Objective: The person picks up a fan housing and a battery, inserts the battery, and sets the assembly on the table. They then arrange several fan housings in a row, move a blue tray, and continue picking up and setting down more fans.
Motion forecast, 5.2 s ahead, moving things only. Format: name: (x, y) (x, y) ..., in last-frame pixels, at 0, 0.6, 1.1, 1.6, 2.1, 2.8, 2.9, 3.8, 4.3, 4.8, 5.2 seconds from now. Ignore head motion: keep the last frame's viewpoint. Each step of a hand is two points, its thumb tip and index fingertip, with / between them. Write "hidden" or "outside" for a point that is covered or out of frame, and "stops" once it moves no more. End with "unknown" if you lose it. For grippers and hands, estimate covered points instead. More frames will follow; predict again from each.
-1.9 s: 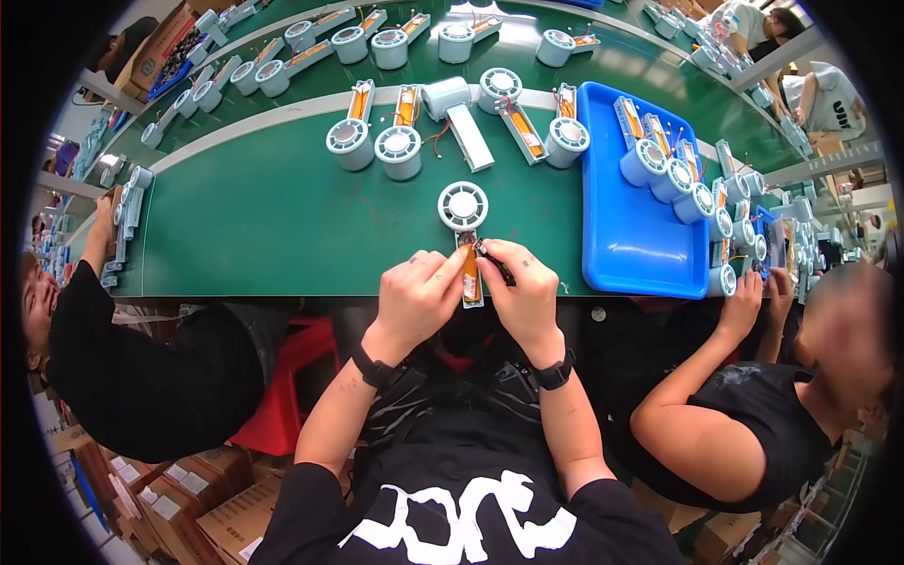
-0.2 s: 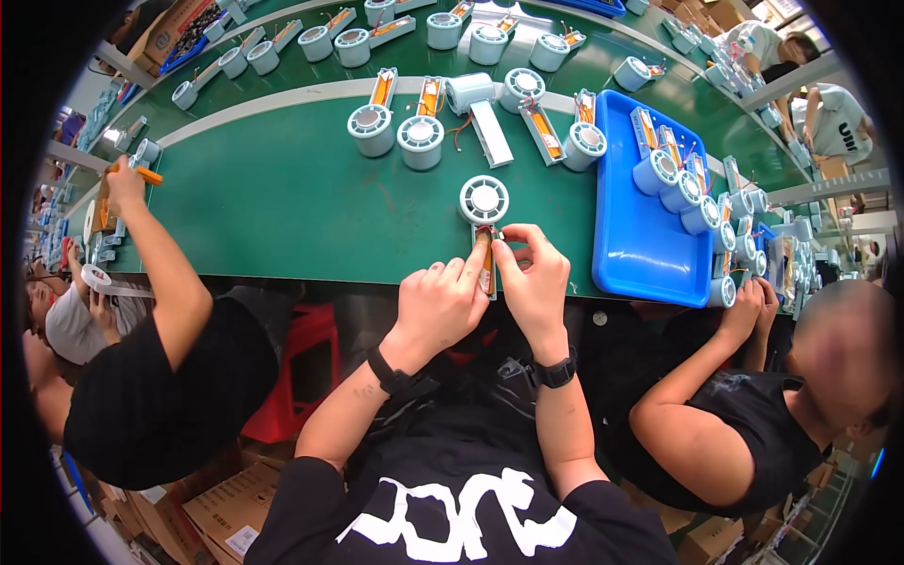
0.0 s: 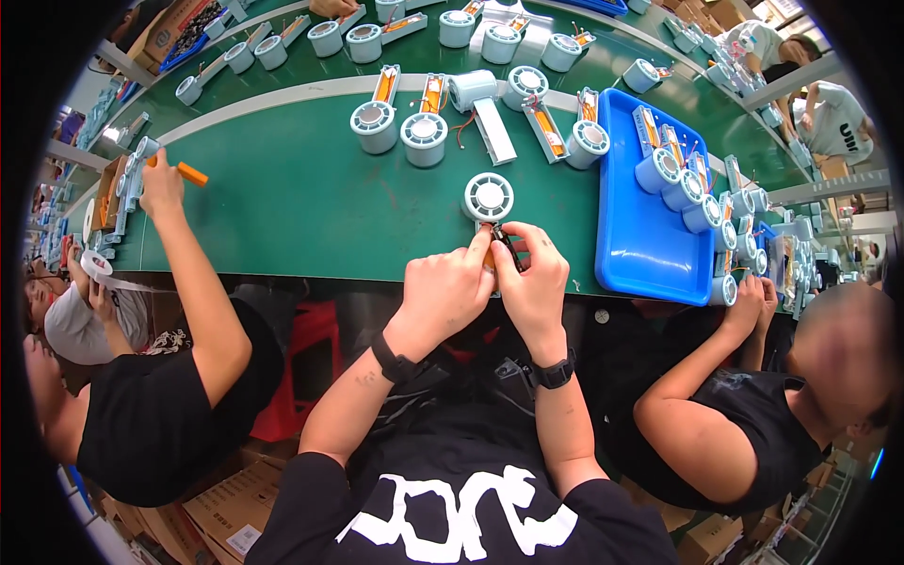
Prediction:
light blue handheld fan housing: (489, 215) (483, 230) (469, 219) (477, 202) (495, 204) (437, 245) (442, 237) (724, 104) (749, 78) stops
light blue fan housing with battery: hidden hidden hidden hidden hidden hidden hidden (678, 39) (678, 39) (682, 66) (688, 17)
left hand: (482, 270)/(484, 229) (470, 269)/(487, 228) (464, 281)/(470, 242) (463, 282)/(468, 252) (457, 283)/(465, 257) (474, 259)/(472, 245) (472, 264)/(470, 250) (417, 275)/(410, 258) (427, 268)/(422, 253) (432, 261)/(427, 249) (436, 253)/(431, 239)
right hand: (499, 245)/(506, 229) (501, 256)/(507, 235) (490, 241)/(497, 225) (489, 243)/(495, 231) (487, 249)/(491, 231) (500, 230)/(510, 217) (488, 242)/(505, 223) (672, 113)/(693, 120) (668, 110)/(666, 81) (658, 121)/(651, 85) (666, 87)/(662, 48)

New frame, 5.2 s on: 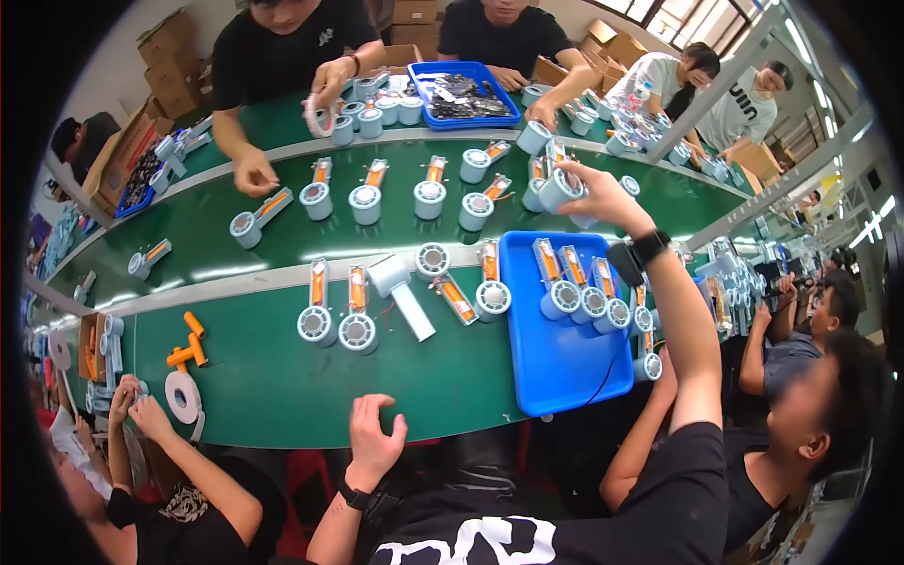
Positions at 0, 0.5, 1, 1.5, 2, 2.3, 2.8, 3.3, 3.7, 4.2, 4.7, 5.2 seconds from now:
light blue fan housing with battery: (442, 277) (442, 277) (442, 277) (442, 277) (442, 277) (442, 277) (442, 277) (442, 277) (442, 277) (442, 277) (477, 267) (486, 268)
light blue fan housing with battery: (492, 287) (492, 287) (492, 287) (492, 287) (492, 287) (492, 287) (492, 287) (492, 287) (492, 287) (494, 268) (493, 310) (501, 324)
light blue fan housing with battery: (579, 206) (329, 420) (253, 369) (264, 384) stops
light blue fan housing with battery: (559, 181) (348, 399) (279, 364) (289, 369) stops
light blue fan housing with battery: (256, 222) (256, 222) (256, 222) (256, 222) (368, 182) (385, 180) (380, 194) (360, 445) (346, 413) (337, 428) stops
light blue fan housing with battery: (316, 194) (316, 194) (316, 194) (316, 194) (316, 194) (414, 172) (415, 173) (391, 450) (374, 419) (368, 415) stops
light blue fan housing with battery: (367, 196) (367, 196) (367, 196) (367, 196) (367, 196) (453, 179) (470, 185) (444, 408) (409, 407) stops
light blue fan housing with battery: (429, 192) (429, 192) (429, 192) (429, 192) (429, 192) (482, 177) (498, 208) (478, 401) (442, 396) stops
left hand: (394, 413)/(387, 404) (291, 378)/(322, 355) (221, 327)/(218, 336) (295, 235)/(301, 192) (363, 212)/(373, 167) (405, 213)/(402, 176) (409, 198)/(392, 160) (398, 465)/(377, 427) (379, 438)/(364, 403) (437, 321)/(451, 259) (457, 268)/(487, 234) (370, 291)/(400, 248)
right hand: (563, 211)/(556, 166) (368, 442)/(325, 421) (262, 397)/(248, 377) (460, 208)/(459, 163) (474, 207)/(439, 169) (456, 212)/(442, 179) (445, 189)/(465, 165) (417, 418)/(431, 378) (406, 429)/(396, 398) (491, 304)/(477, 278) (493, 343)/(476, 320) (477, 420)/(478, 395)

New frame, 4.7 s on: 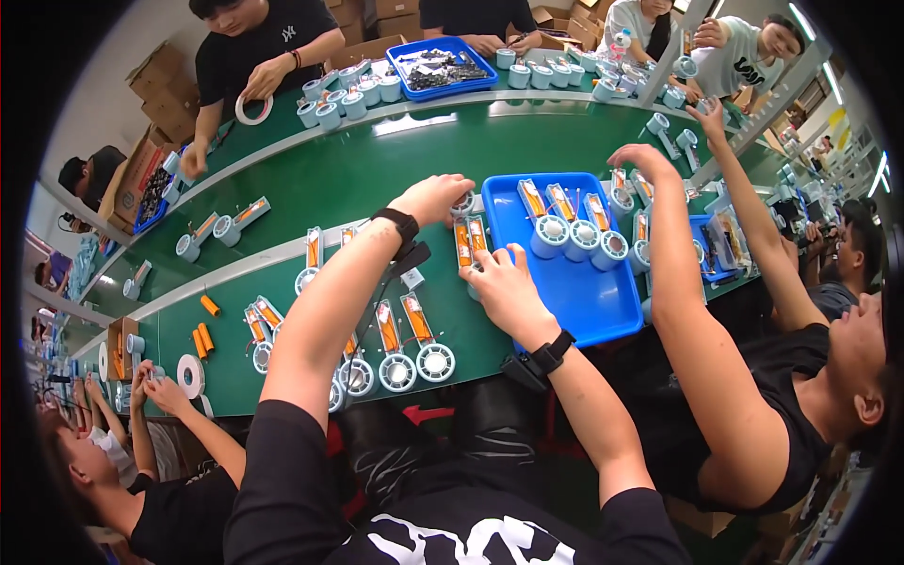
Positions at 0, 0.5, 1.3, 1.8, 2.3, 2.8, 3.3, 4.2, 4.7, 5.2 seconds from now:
light blue fan housing with battery: (311, 268) (311, 268) (311, 268) (311, 268) (311, 268) (311, 268) (343, 263) (398, 254) (419, 269) (418, 272)
light blue fan housing with battery: (348, 276) (348, 276) (425, 256) (450, 272) stops
light blue fan housing with loose wires: (382, 244) (382, 244) (382, 244) (382, 244) (354, 287) (399, 224) (430, 217) (434, 211) stops
light blue fan housing with battery: (429, 349) (429, 349) (429, 349) (429, 349) (429, 349) (429, 349) (429, 349) (429, 349) (483, 375) (433, 287)
left hand: (445, 226)/(471, 190) (362, 256)/(387, 214) (415, 228)/(416, 252) (450, 256)/(441, 279) (346, 293)/(367, 261) (410, 195)/(394, 200) (439, 183)/(421, 193) (405, 271)/(382, 219) (435, 290)/(420, 238) (440, 329)/(460, 233)
right hand: (486, 293)/(465, 271) (467, 367)/(461, 337) (486, 419)/(481, 399) (489, 429)/(483, 411) (493, 423)/(488, 406) (489, 421)/(483, 404) (488, 421)/(483, 404) (452, 378)/(463, 344) (484, 411)/(495, 360) (433, 300)/(433, 241)

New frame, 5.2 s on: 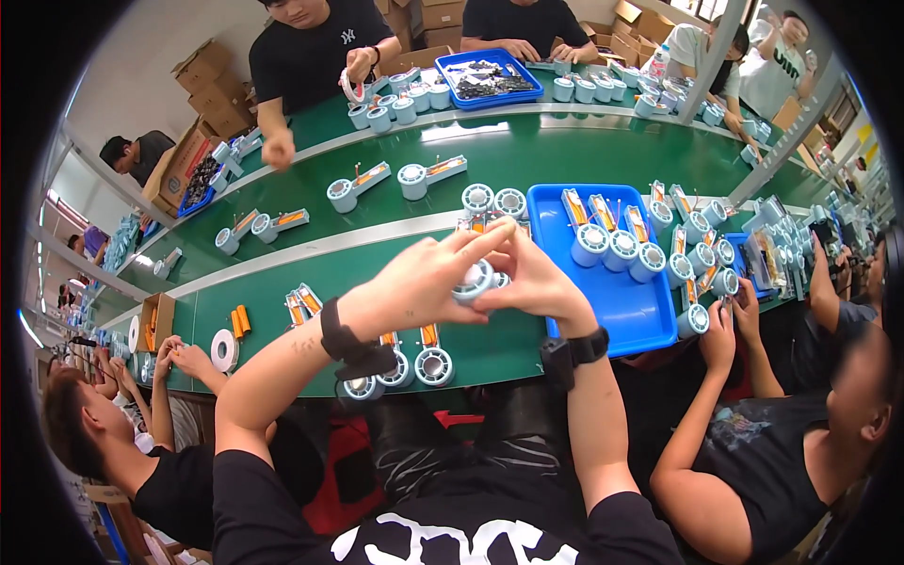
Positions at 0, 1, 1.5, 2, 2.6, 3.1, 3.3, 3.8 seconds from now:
light blue fan housing with battery: (432, 357) (432, 357) (432, 357) (432, 357) (482, 361) (489, 310) (465, 276) (385, 220)
light blue fan housing with battery: (475, 278) (451, 221) stops
light blue fan housing with battery: (353, 189) (353, 189) (353, 189) (406, 257) (412, 275) (421, 279) stops
light blue fan housing with battery: (425, 177) (425, 177) (425, 177) (425, 177) (425, 177) (425, 177) (425, 177) (450, 165)
left hand: (477, 323)/(503, 231) (468, 190)/(452, 204) (466, 177)/(442, 169) (422, 256)/(385, 250) (431, 267)/(420, 268) (431, 289)/(423, 279) (430, 282)/(420, 235) (399, 220)/(395, 188)
right hand: (473, 294)/(476, 237) (471, 307)/(483, 267) (498, 374)/(507, 342) (449, 387)/(457, 351) (494, 358)/(490, 340) (500, 297)/(491, 281) (452, 270)/(464, 249) (442, 165)/(460, 161)

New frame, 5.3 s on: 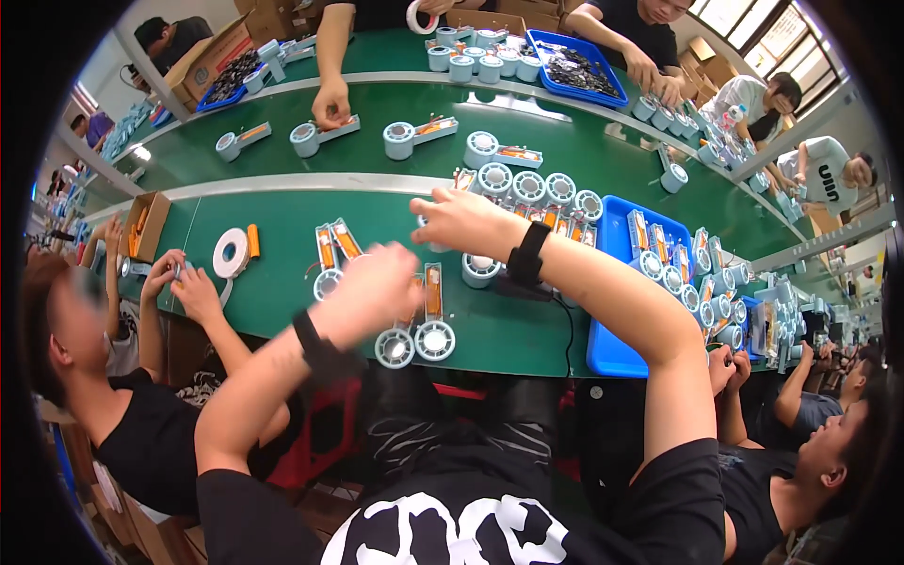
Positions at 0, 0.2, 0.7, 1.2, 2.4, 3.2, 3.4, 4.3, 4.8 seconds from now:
light blue fan housing with battery: (395, 340) (384, 331) (369, 325) (372, 339) (370, 363) (365, 263) (373, 260) (393, 218) (395, 244)
light blue fan housing with battery: (435, 325) (420, 316) (403, 313) (391, 321) (394, 232) (441, 186) stops
light blue fan housing with battery: (445, 219) (428, 233) (440, 246) stops
light blue fan housing with battery: (494, 151) (494, 151) (494, 151) (494, 151) (494, 151) (494, 151) (494, 151) (615, 166) (388, 101)
left hand: (410, 284)/(393, 265) (440, 362)/(447, 327) (416, 354)/(428, 323) (386, 379)/(370, 322) (387, 401)/(353, 360) (383, 312)/(345, 260) (385, 308)/(350, 257) (388, 254)/(376, 210) (388, 281)/(383, 231)
right hand: (431, 235)/(406, 238) (447, 247)/(418, 247) (448, 256)/(415, 245) (425, 355)/(391, 348) (397, 195)/(405, 179) (434, 191)/(440, 170) (439, 198)/(446, 174) (622, 188)/(614, 159) (419, 96)/(434, 74)

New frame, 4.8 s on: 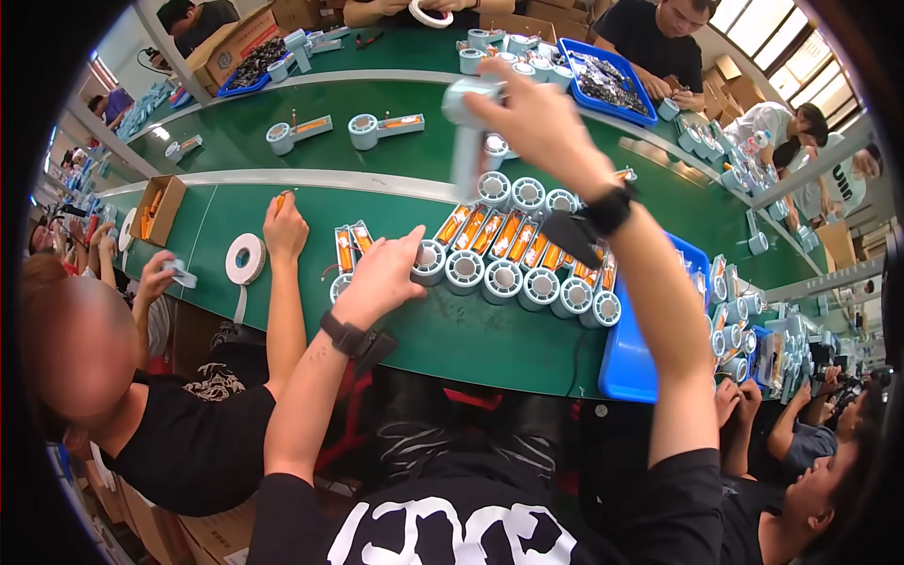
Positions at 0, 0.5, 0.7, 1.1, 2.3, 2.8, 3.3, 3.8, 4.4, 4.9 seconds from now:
light blue fan housing with battery: (345, 271) (345, 271) (345, 271) (345, 271) (345, 271) (345, 271) (345, 271) (327, 289) (374, 233) (375, 234)
light blue fan housing with battery: (470, 124) (452, 190) (458, 191) (458, 191) (458, 191) (458, 191) (458, 191) (458, 191) (458, 191) hidden
light blue fan housing with battery: (538, 160) (538, 160) (582, 173) (629, 189) (378, 211) (374, 173) (426, 180) (428, 181) (428, 181) hidden
light blue fan housing with battery: (497, 148) (497, 148) (497, 148) (497, 148) (497, 148) (497, 148) (497, 148) (621, 178) (505, 229) (365, 160)
left hand: (421, 286)/(421, 236) (378, 301)/(365, 265) (395, 262)/(386, 234) (407, 245)/(399, 216) (373, 229)/(377, 197) (349, 172)/(373, 156) (401, 179)/(455, 155) (331, 299)/(314, 261) (371, 250)/(355, 221) (360, 246)/(338, 218)
right hand: (476, 107)/(490, 85) (437, 169)/(459, 163) (565, 145)/(574, 140) (645, 210)/(639, 180) (419, 365)/(400, 325) (466, 461)/(454, 434) (582, 281)/(583, 251) (623, 184)/(620, 159) (542, 245)/(525, 181) (363, 120)/(375, 122)

